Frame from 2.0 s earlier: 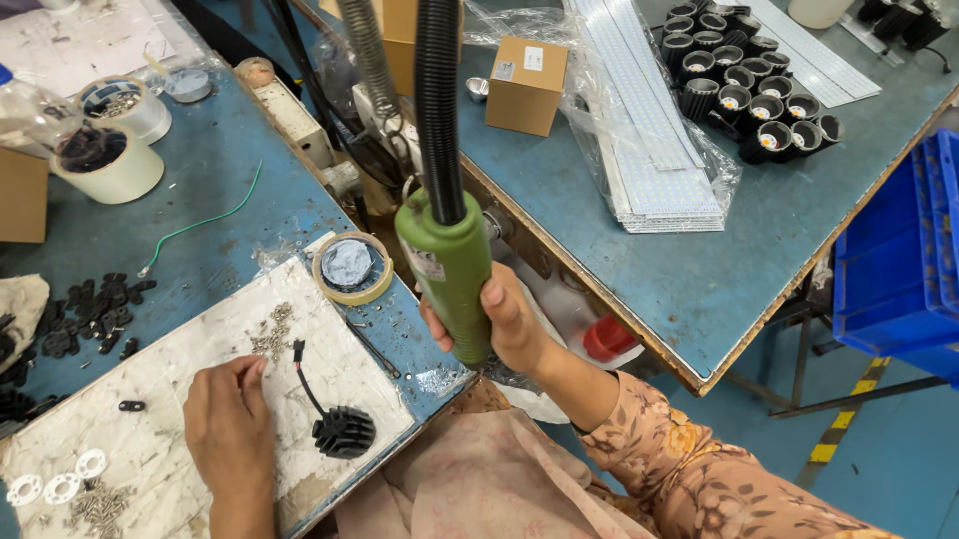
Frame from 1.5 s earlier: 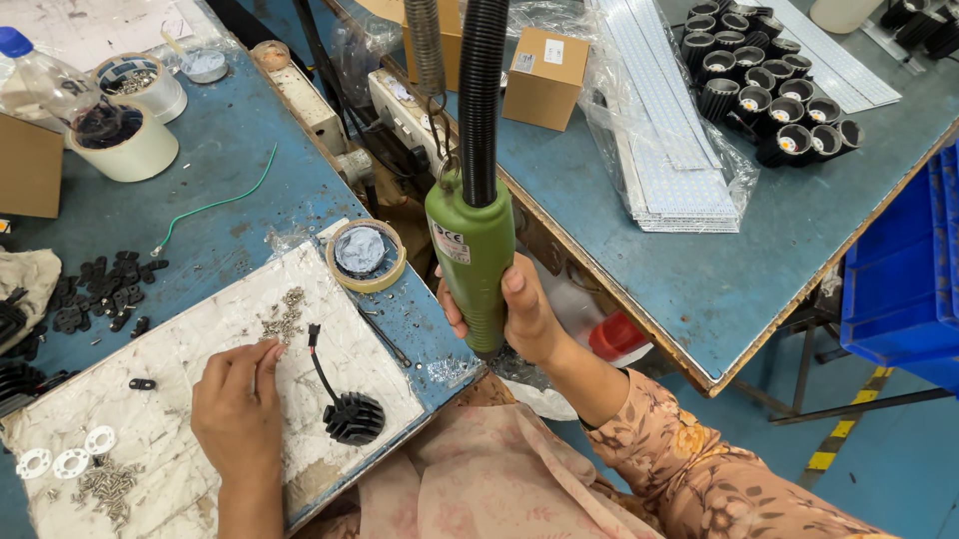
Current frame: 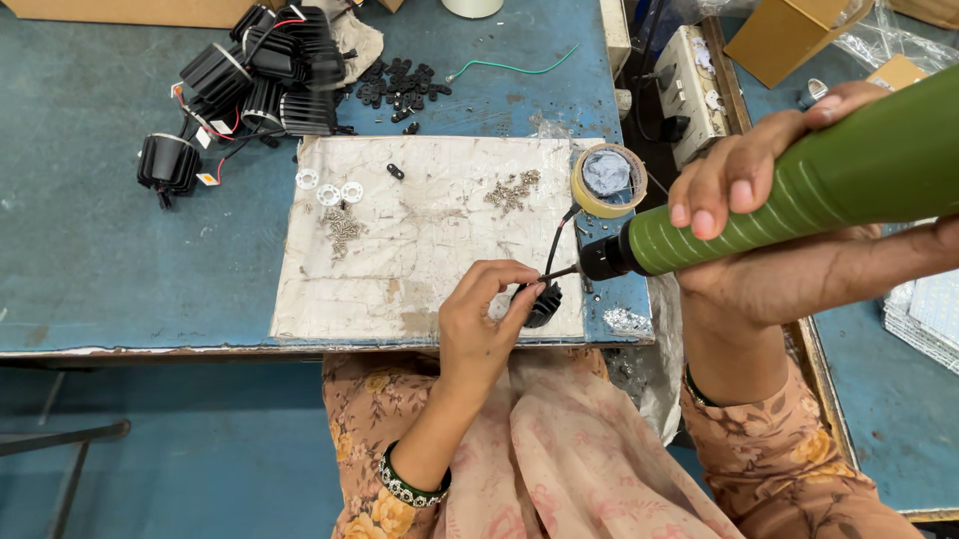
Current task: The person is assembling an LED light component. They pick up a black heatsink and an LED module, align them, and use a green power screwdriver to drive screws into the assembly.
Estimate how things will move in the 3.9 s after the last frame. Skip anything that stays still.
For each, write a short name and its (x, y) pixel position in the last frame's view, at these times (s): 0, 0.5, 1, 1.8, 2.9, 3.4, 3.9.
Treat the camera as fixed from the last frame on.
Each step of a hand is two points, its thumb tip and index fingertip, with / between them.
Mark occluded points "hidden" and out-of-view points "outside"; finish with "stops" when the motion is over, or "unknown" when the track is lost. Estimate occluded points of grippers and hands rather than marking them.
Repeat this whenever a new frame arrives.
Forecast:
green power screwdriver: (802, 187) (794, 194) (791, 192) (780, 220) (758, 242) (741, 252) (744, 253)
left hand: (535, 287)/(529, 275) (540, 287)/(534, 275) (543, 287)/(531, 266) (546, 296)/(544, 287) (542, 303)/(545, 294) (545, 308)/(544, 299) (543, 300)/(538, 292)
right hand: outside/(799, 165) outside/(791, 170) outside/(791, 166) outside/(791, 193) (900, 282)/(795, 197) (833, 256)/(766, 244) (872, 266)/(788, 210)

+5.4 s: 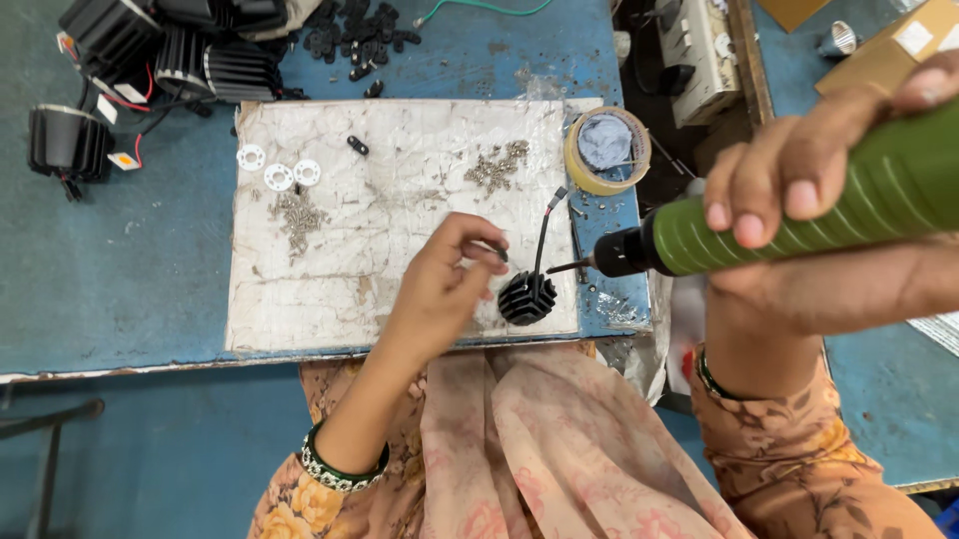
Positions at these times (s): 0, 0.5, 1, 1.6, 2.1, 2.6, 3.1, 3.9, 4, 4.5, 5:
green power screwdriver: (817, 202) (810, 143) (821, 165) (815, 177) (867, 169) outside (832, 197) (850, 217) (853, 221) (821, 238) (785, 222)
black finned heatsink with cable: (526, 299) (526, 299) (526, 299) (526, 299) (526, 299) (526, 299) (526, 299) (543, 292) (542, 289) (540, 297) (535, 300)
small black plastic cable clamp: (496, 252) (474, 271) hidden hidden (448, 239) (440, 241) (433, 243) hidden hidden hidden hidden
left hand: (493, 257)/(500, 234) (529, 271)/(525, 258) (527, 275)/(520, 265) (528, 277)/(527, 262) (460, 261)/(460, 219) (409, 271)/(429, 247) (407, 248)/(394, 223) (536, 295)/(541, 277) (534, 288)/(539, 272) (526, 290)/(534, 284) (529, 290)/(524, 286)
right hand: outside/(885, 140) outside/(872, 77) outside/(898, 91) outside/(891, 109) outside/(868, 108) outside/(795, 116) outside/(872, 144) outside/(875, 180) outside/(876, 181) outside/(857, 198) outside/(805, 185)

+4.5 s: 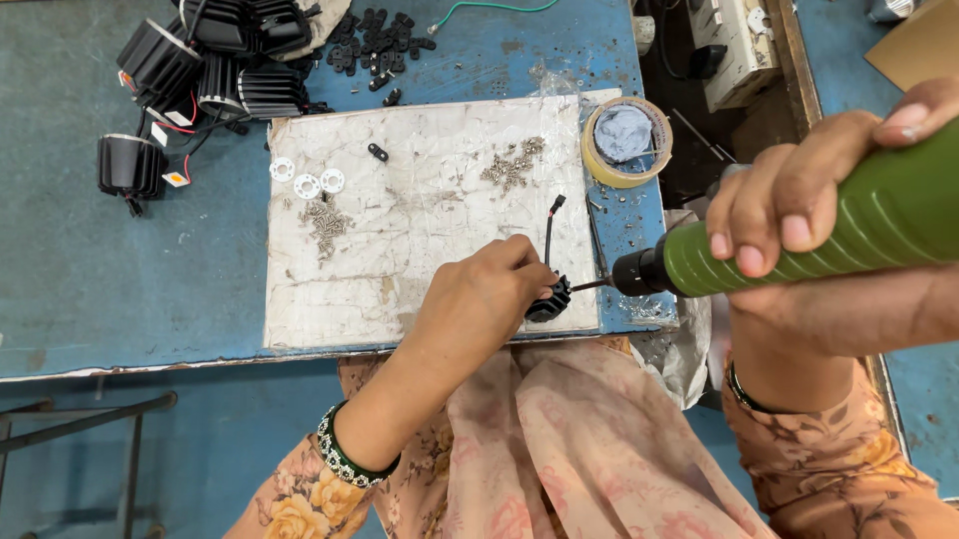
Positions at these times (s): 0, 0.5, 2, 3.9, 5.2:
green power screwdriver: (832, 225) (790, 210) (796, 177) hidden (836, 347)
black finned heatsink with cable: (548, 298) (544, 301) (537, 304) (530, 287) (535, 290)
left hand: (535, 291)/(544, 285) (539, 291)/(535, 287) (540, 298)/(542, 271) (527, 320)/(530, 267) (475, 215)/(475, 201)
right hand: outside/(870, 180) outside/(810, 169) outside/(803, 138) unknown

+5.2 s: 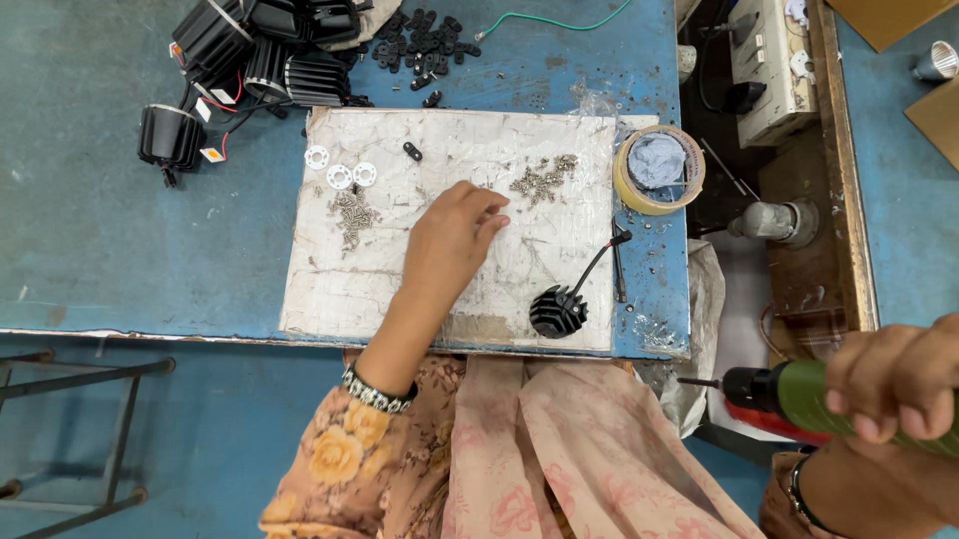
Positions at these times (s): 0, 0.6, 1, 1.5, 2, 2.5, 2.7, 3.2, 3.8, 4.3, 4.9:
green power screwdriver: (854, 400) (838, 395) (840, 389) (828, 334) (761, 279) (745, 272) (739, 259) (711, 274) (792, 288) (787, 285) (782, 282)
left hand: (504, 221)/(505, 207) (542, 272)/(540, 264) (558, 293)/(553, 287) (566, 332)/(559, 264) (574, 338)/(567, 290) (574, 338)/(563, 285) (580, 338)/(555, 268) (578, 330)/(548, 270) (573, 326)/(542, 270) (570, 327)/(539, 265) (578, 328)/(540, 268)
right hand: (896, 409)/(932, 424) (863, 417)/(915, 401) outside/(933, 344) outside/(918, 323) (803, 293)/(819, 284) (794, 287)/(794, 276) (783, 256)/(783, 271) (758, 289)/(822, 283) (837, 300)/(893, 295) unknown

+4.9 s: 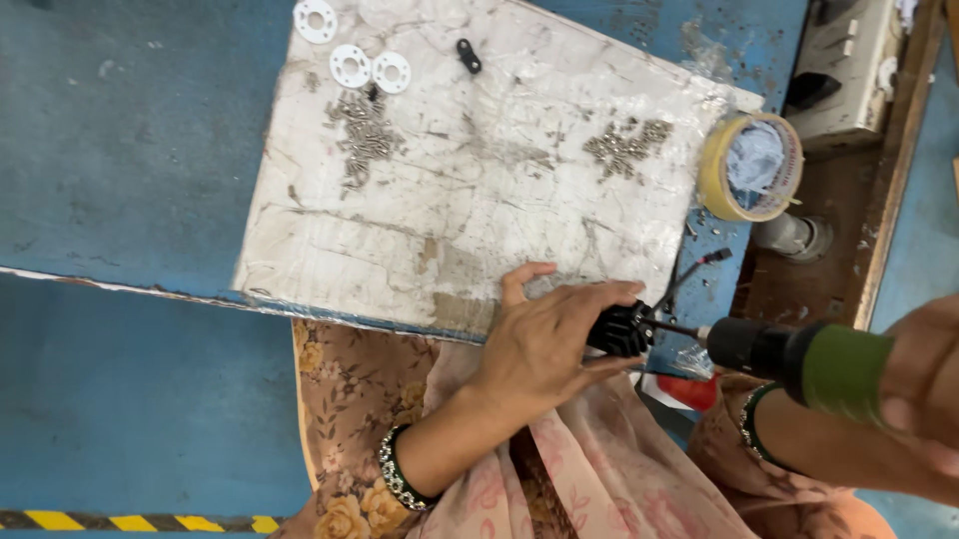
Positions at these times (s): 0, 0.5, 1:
green power screwdriver: (851, 371) (869, 382) (858, 399)
left hand: (640, 362)/(627, 289) (659, 370)/(621, 307) (652, 342)/(619, 300)
right hand: (950, 447)/outside outside outside/(953, 493)

